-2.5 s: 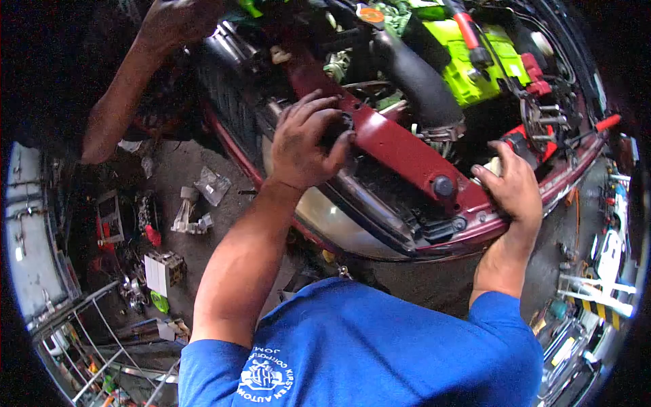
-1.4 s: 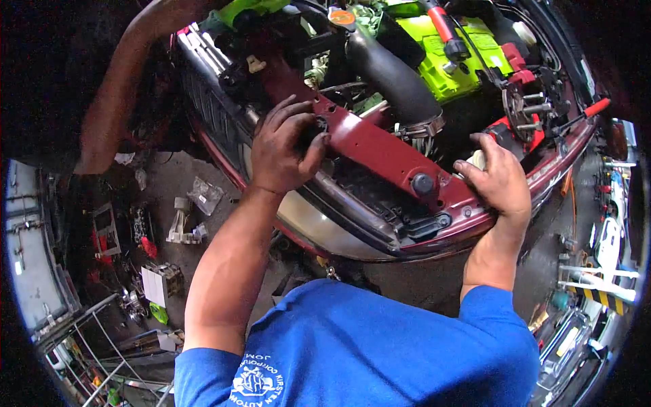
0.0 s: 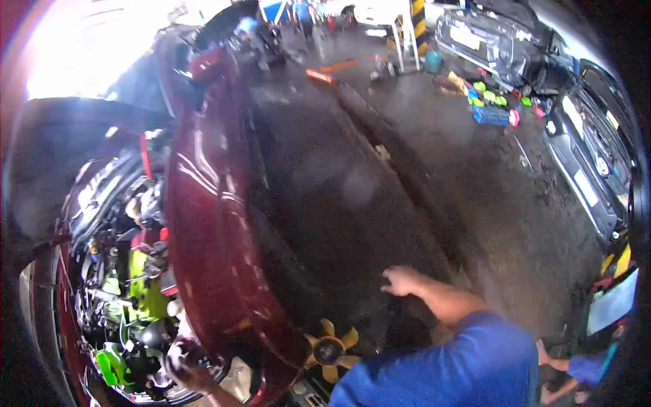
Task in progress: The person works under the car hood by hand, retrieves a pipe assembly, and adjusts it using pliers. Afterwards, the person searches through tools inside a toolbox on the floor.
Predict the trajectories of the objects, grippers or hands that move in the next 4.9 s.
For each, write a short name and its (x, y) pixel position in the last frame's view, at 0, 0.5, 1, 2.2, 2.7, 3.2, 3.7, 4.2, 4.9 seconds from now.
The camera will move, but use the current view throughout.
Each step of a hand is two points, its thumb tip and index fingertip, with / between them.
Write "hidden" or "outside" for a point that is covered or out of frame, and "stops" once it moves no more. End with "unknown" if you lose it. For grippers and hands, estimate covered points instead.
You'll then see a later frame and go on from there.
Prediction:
left hand: (179, 358)/(168, 357) (312, 238)/(304, 240) (298, 174)/(291, 178) (272, 79)/(271, 82) (272, 68)/(271, 70) unknown
right hand: (385, 290)/(387, 277) (408, 218)/(410, 216) (378, 146)/(381, 150) (305, 56)/(309, 58) (306, 51)/(310, 52) unknown

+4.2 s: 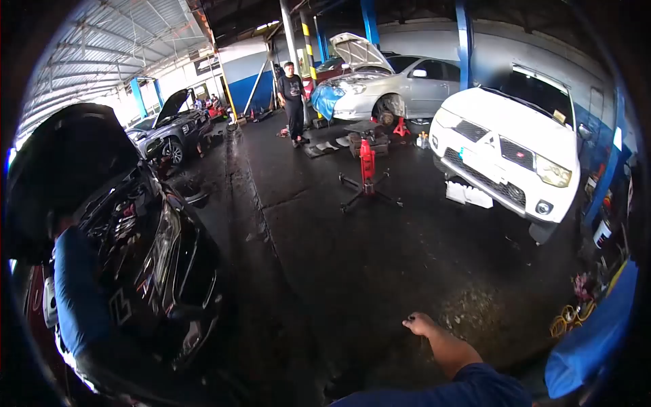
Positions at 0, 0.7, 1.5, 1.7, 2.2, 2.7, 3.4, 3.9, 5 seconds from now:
left hand: (291, 404)/(285, 403) (285, 232)/(281, 236) (267, 157)/(264, 160) (270, 152)/(268, 155) (278, 140)/(276, 141) (278, 126)/(278, 128) (279, 122)/(280, 123) (281, 121)/(280, 122) (293, 105)/(292, 107)
right hand: (405, 324)/(414, 317) (362, 225)/(369, 230) (324, 162)/(328, 165) (327, 159)/(330, 161) (313, 119)/(316, 121) (312, 121)/(314, 123) (307, 115)/(309, 117) (310, 114)/(310, 115) (301, 104)/(303, 106)

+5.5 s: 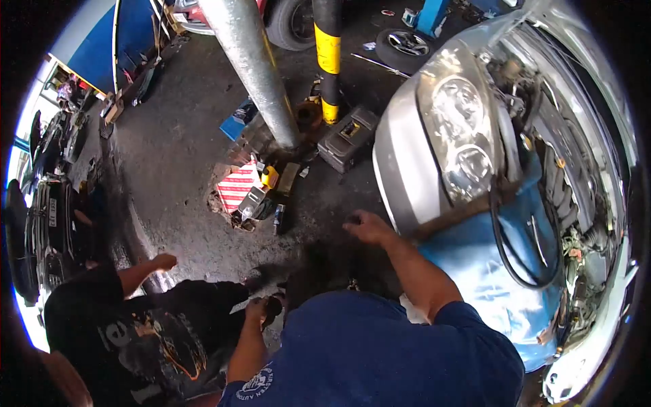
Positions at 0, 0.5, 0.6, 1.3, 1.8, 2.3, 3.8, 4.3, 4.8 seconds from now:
left hand: (267, 298)/(263, 297) (232, 231)/(231, 233) (223, 225)/(221, 229) (159, 228)/(161, 230) (132, 149)/(134, 153) (172, 85)/(172, 89) (355, 14)/(354, 16) (413, 4)/(413, 6) (468, 23)/(469, 26)
right hand: (347, 228)/(354, 217) (317, 141)/(324, 137) (302, 115)/(309, 109) (223, 25)/(244, 13) (227, 26)/(248, 31) (224, 37)/(239, 47) (412, 47)/(414, 52) (460, 24)/(462, 28) (485, 20)/(486, 25)

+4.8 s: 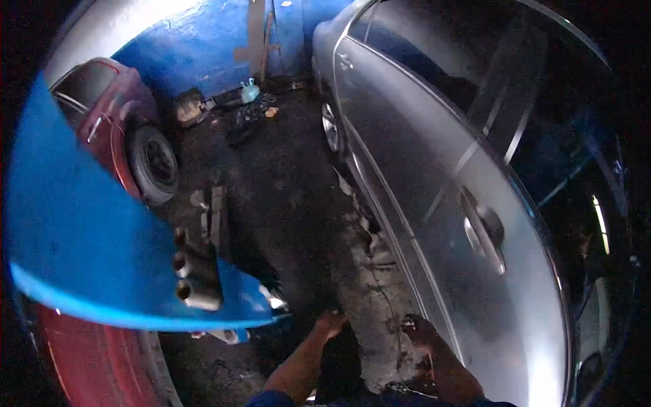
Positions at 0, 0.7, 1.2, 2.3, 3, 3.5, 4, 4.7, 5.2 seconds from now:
bent metal pipe and hose assembly: hidden hidden (294, 83) (294, 83) (291, 83) (289, 59) (291, 51) (280, 70) (277, 108)
left hand: (340, 315)/(344, 309) (244, 198)/(244, 195) (237, 129)/(234, 131) (288, 75)/(286, 77) (289, 80)/(288, 84) (285, 57)/(285, 60) (291, 45)/(291, 48) (285, 62)/(284, 64) (286, 85)/(287, 93)
right hand: (402, 329)/(403, 319) (318, 130)/(325, 132) (303, 86)/(308, 87) (310, 65)/(311, 65) (309, 60)/(312, 62) (308, 61)/(311, 63) (294, 65)/(300, 70) (272, 83)/(271, 88) (268, 109)/(272, 113)

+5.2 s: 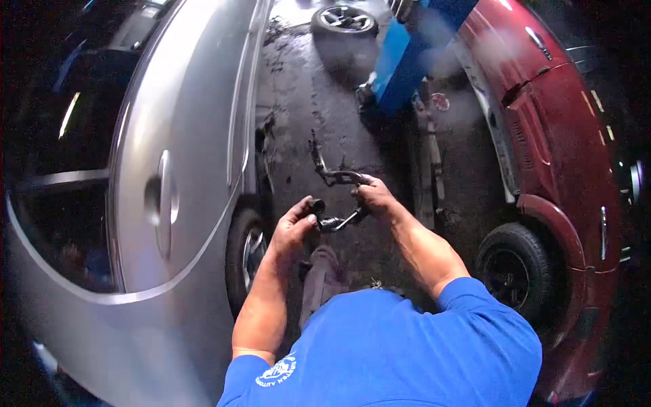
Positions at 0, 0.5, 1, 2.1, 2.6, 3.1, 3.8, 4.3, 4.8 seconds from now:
bent metal pipe and hose assembly: (341, 183) (349, 40) outside outside outside outside outside outside outside
left hand: (311, 216)/(312, 199) (276, 79)/(277, 84) (271, 17)/(273, 21) outside outside outside outside outside outside
right hand: (358, 190)/(350, 183) (361, 51)/(357, 44) outside outside outside outside outside outside outside

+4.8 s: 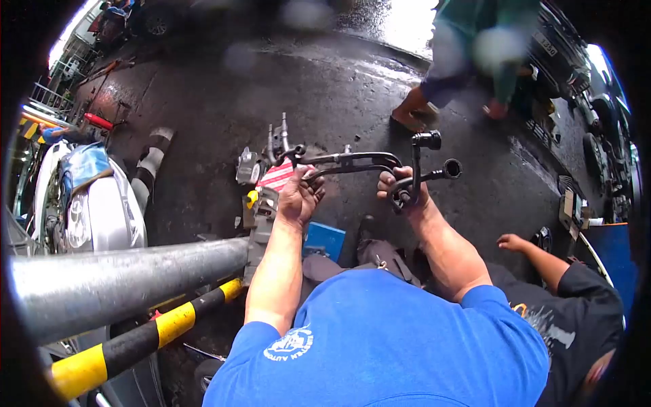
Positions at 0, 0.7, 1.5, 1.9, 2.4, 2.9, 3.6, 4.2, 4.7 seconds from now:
bent metal pipe and hose assembly: (356, 161) (315, 58) (239, 2) (203, 8) (161, 24) (141, 28) (121, 39) (113, 40) (109, 47)
left hand: (297, 169)/(309, 169) (287, 72)/(288, 69) (201, 20)/(206, 16) (178, 28)/(178, 27) (139, 42)/(139, 42) (124, 42)/(124, 43) (107, 52)/(107, 51) (101, 51)/(101, 50) (101, 54)/(100, 54)
right hand: (399, 167)/(396, 177) (350, 52)/(341, 56) outside outside/(218, 2) (174, 16)/(174, 19) (154, 21)/(153, 23) (131, 33)/(130, 35) (122, 33)/(120, 36) (125, 36)/(124, 38)

